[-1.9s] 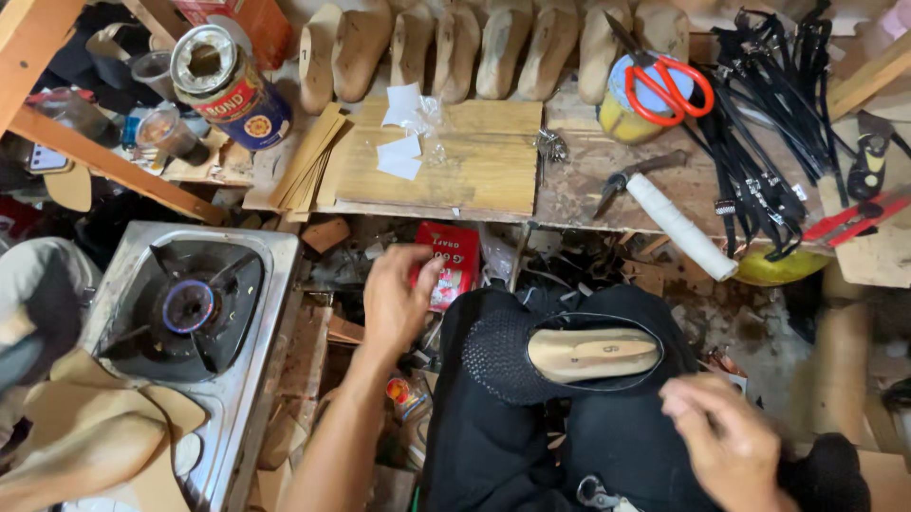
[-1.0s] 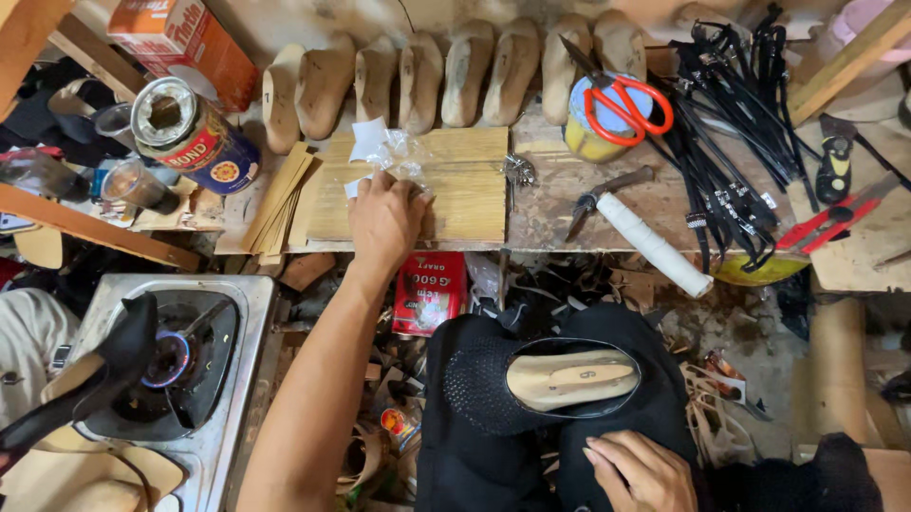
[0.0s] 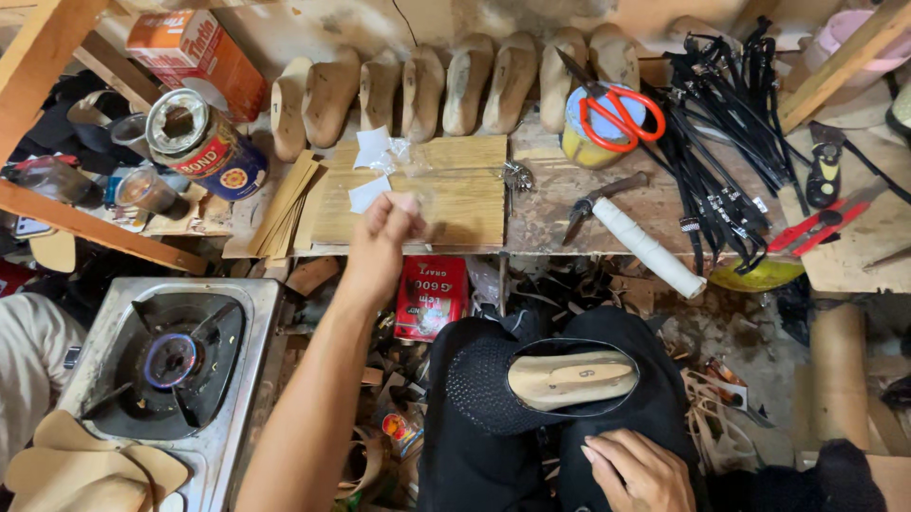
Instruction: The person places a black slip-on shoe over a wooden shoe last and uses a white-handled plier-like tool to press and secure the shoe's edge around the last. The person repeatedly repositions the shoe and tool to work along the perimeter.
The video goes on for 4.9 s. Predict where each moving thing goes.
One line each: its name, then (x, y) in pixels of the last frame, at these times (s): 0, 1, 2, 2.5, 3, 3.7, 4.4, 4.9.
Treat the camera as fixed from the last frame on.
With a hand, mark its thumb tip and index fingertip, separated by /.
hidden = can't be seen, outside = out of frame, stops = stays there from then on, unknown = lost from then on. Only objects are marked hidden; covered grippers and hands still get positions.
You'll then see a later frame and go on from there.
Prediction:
black mesh slip-on shoe: (530, 380) (530, 380) (528, 385) (548, 383) (611, 412) (576, 412) (517, 392) (520, 389)
wooden shoe last: (569, 380) (569, 380) (569, 380) (569, 380) (569, 380) (569, 380) (550, 392) (544, 388)
small clear plastic strip: (406, 208) (576, 473) (650, 429) (697, 423) (684, 394) (680, 394) (628, 378) (628, 376)
left hand: (415, 201)/(418, 213) (548, 465)/(555, 478) (488, 399)/(448, 365) (482, 389)/(476, 394) (557, 425)/(548, 431) (512, 432)/(507, 440) (442, 392)/(444, 398) (441, 388)/(436, 398)
right hand: (591, 452)/(593, 440) (599, 473)/(596, 468) (686, 435)/(684, 422) (737, 432)/(734, 421) (708, 395)/(717, 401) (695, 387)/(710, 391) (647, 409)/(641, 365) (634, 394)/(633, 373)

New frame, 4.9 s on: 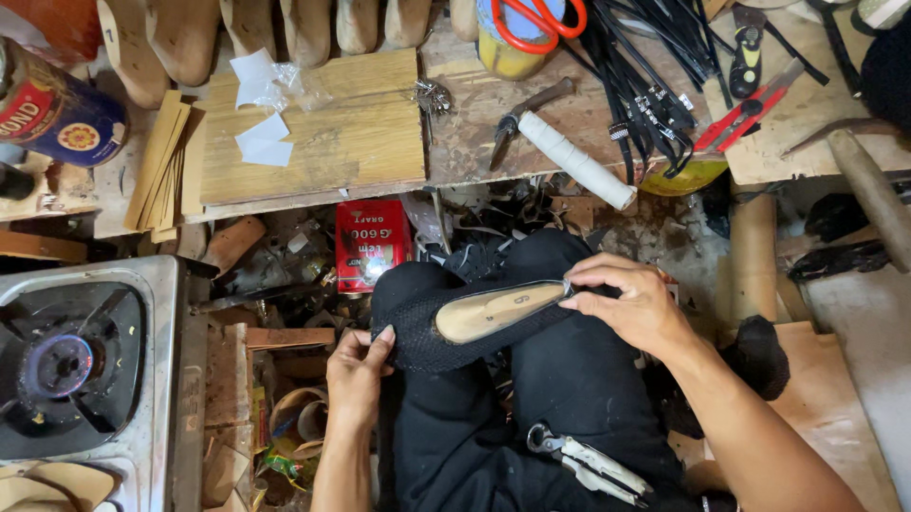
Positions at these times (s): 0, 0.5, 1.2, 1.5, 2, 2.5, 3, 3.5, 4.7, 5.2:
black mesh slip-on shoe: (467, 320) (479, 338) (496, 357) (499, 352) (503, 356) (502, 331) (506, 345) (555, 345) (459, 354) (478, 364)
wooden shoe last: (487, 314) (505, 341) (543, 390) (541, 390) (545, 398) (523, 335) (530, 348) hidden (479, 383) (484, 393)
small clear plastic strip: (567, 289) (594, 302) (613, 353) (600, 347) (601, 346) (619, 280) (602, 246) hidden hidden hidden
left hand: (388, 333)/(386, 344) (381, 362)/(378, 365) (385, 381)/(385, 387) (383, 375)/(383, 380) (391, 381)/(387, 387) (408, 352)/(402, 363) (438, 388)/(439, 397) (545, 402)/(562, 339) (399, 289)/(406, 291) (445, 298)/(446, 293)
right hand: (575, 305)/(572, 285) (591, 322)/(587, 297) (625, 352)/(614, 320) (641, 331)/(622, 308) (641, 318)/(622, 295) (649, 287)/(653, 274) (498, 391)/(491, 361) (563, 373)/(563, 333) (527, 416)/(538, 404) (567, 488)/(565, 433)

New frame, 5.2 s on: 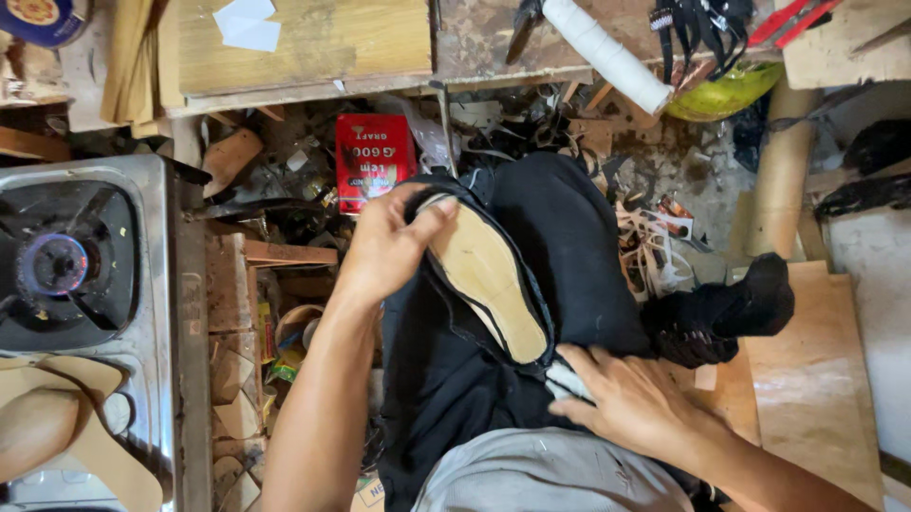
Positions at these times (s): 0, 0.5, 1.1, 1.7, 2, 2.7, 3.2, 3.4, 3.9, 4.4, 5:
black mesh slip-on shoe: (481, 277) (505, 287) (530, 308) (505, 299) (511, 297) (502, 305) (495, 292) (486, 288) (506, 299) (480, 268) (472, 266)
wooden shoe last: (484, 280) (509, 290) (533, 321) (509, 310) (514, 310) (505, 318) (497, 299) (489, 292) (513, 295) (496, 271) (488, 270)
white-handled pliers: (569, 381) (676, 340) (604, 312) (533, 289) (550, 303) (524, 303) (533, 311) (568, 340) (596, 377) (655, 459) (655, 459)
left hand: (449, 206)/(451, 203) (503, 236)/(490, 197) (535, 275)/(531, 226) (498, 267)/(499, 216) (493, 281)/(501, 235) (485, 292)/(488, 226) (474, 270)/(468, 205) (468, 282)/(448, 225) (405, 277)/(367, 200) (435, 268)/(433, 248) (422, 271)/(430, 251)
right hand: (562, 401)/(565, 351) (660, 386)/(620, 328) (604, 311)/(594, 308) (527, 285)/(538, 281) (547, 306)/(563, 303) (517, 285)/(530, 282) (528, 301)/(544, 298) (564, 348)/(588, 340) (625, 304)/(573, 291) (537, 347)/(554, 274) (545, 337)/(556, 283)

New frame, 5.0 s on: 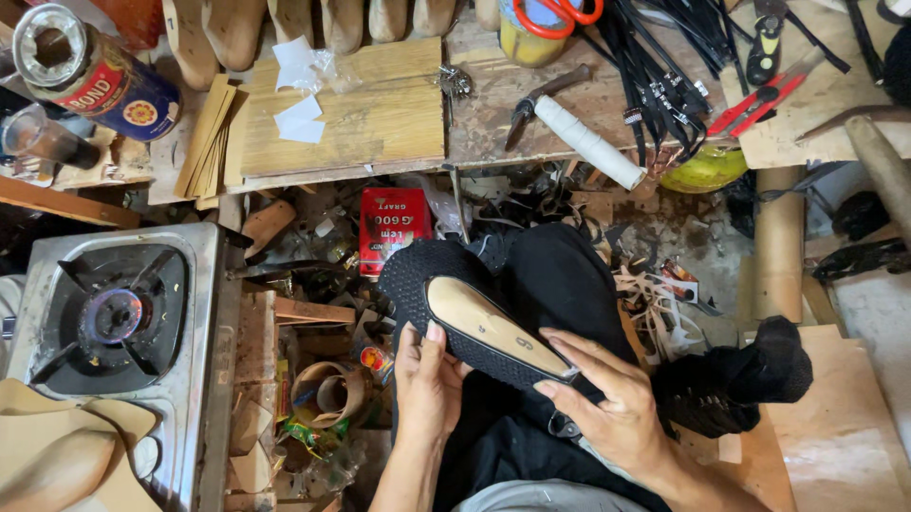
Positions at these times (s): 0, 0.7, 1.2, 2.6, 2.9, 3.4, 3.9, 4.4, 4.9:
black mesh slip-on shoe: (477, 321) (535, 400) (539, 403) (547, 438) (543, 424) (486, 253) (512, 288) (504, 307) (501, 307)
wooden shoe last: (491, 326) (545, 436) (546, 443) (556, 486) (560, 474) (483, 259) (515, 288) (504, 307) (501, 309)
white-handled pliers: (595, 448) (595, 448) (595, 448) (595, 448) (595, 448) (588, 436) (623, 368) (586, 316) (566, 289)
left hand: (432, 326)/(440, 309) (497, 402)/(509, 365) (500, 402)/(499, 372) (490, 430)/(564, 408) (489, 430)/(551, 383) (491, 308)/(445, 272) (550, 322)/(528, 272) (545, 327)/(526, 295) (545, 324)/(526, 295)
right hand: (544, 389)/(552, 337) (581, 365)/(570, 342) (583, 381)/(569, 353) (609, 401)/(564, 384) (575, 382)/(548, 370) (599, 464)/(597, 409) (611, 398)/(609, 380) (586, 311)/(582, 316) (574, 300)/(586, 306)

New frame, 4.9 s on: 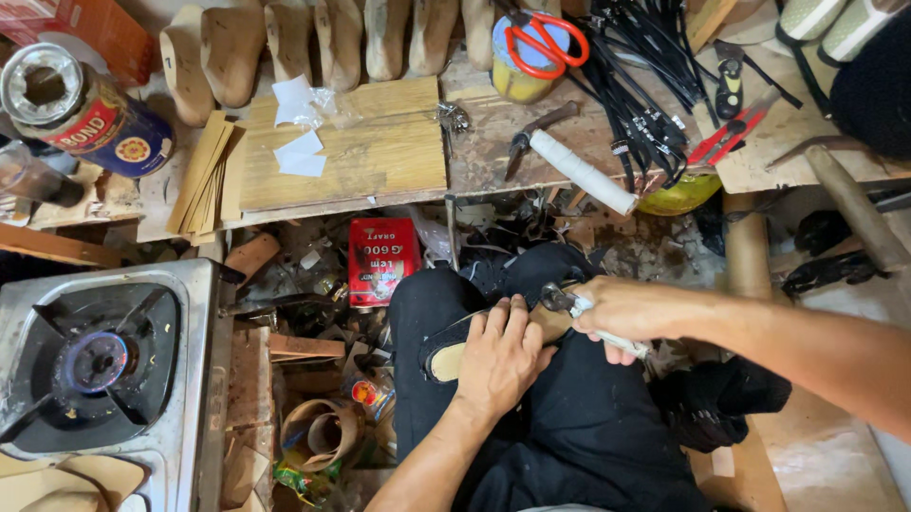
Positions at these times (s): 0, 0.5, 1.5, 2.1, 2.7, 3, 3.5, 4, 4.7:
white-handled pliers: (591, 317) (577, 318) (581, 316) (576, 314) (572, 326) stops
right hand: (576, 325)/(587, 331) (574, 335)/(585, 326) (573, 328)/(581, 332) (565, 325)/(568, 312) (560, 336)/(568, 331) stops

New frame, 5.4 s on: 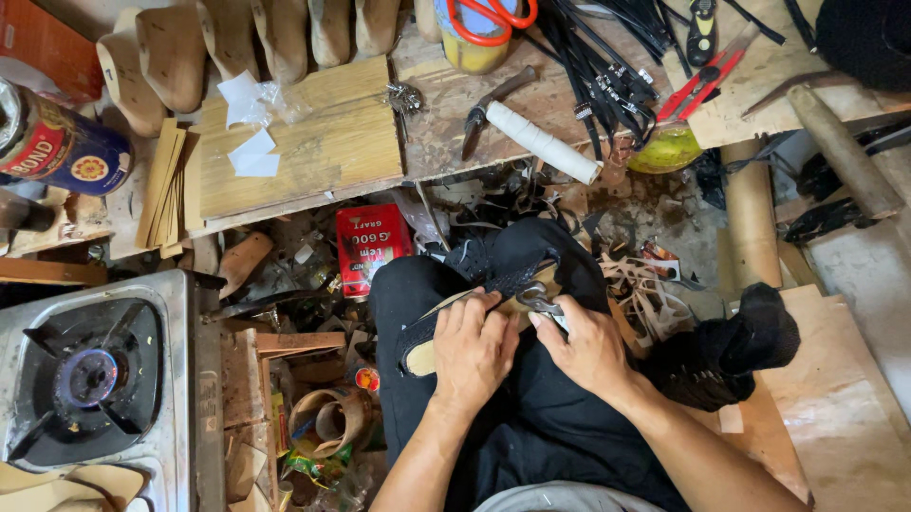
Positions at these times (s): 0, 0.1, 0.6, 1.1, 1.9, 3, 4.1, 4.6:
white-handled pliers: (548, 311) (548, 311) (550, 309) (564, 307) (618, 321) (591, 347) (605, 330) (581, 335)
left hand: (515, 320)/(504, 313) (515, 318)/(502, 311) (508, 318)/(501, 306) (508, 312)/(503, 302) (506, 312)/(499, 300) (505, 309)/(500, 298) (510, 300)/(490, 262) (513, 307)/(502, 253)
right hand: (535, 319)/(550, 310) (535, 319)/(549, 309) (535, 319)/(548, 310) (542, 318)/(556, 297) (604, 315)/(601, 283) (573, 345)/(563, 309) (580, 329)/(572, 298) (575, 346)/(575, 354)

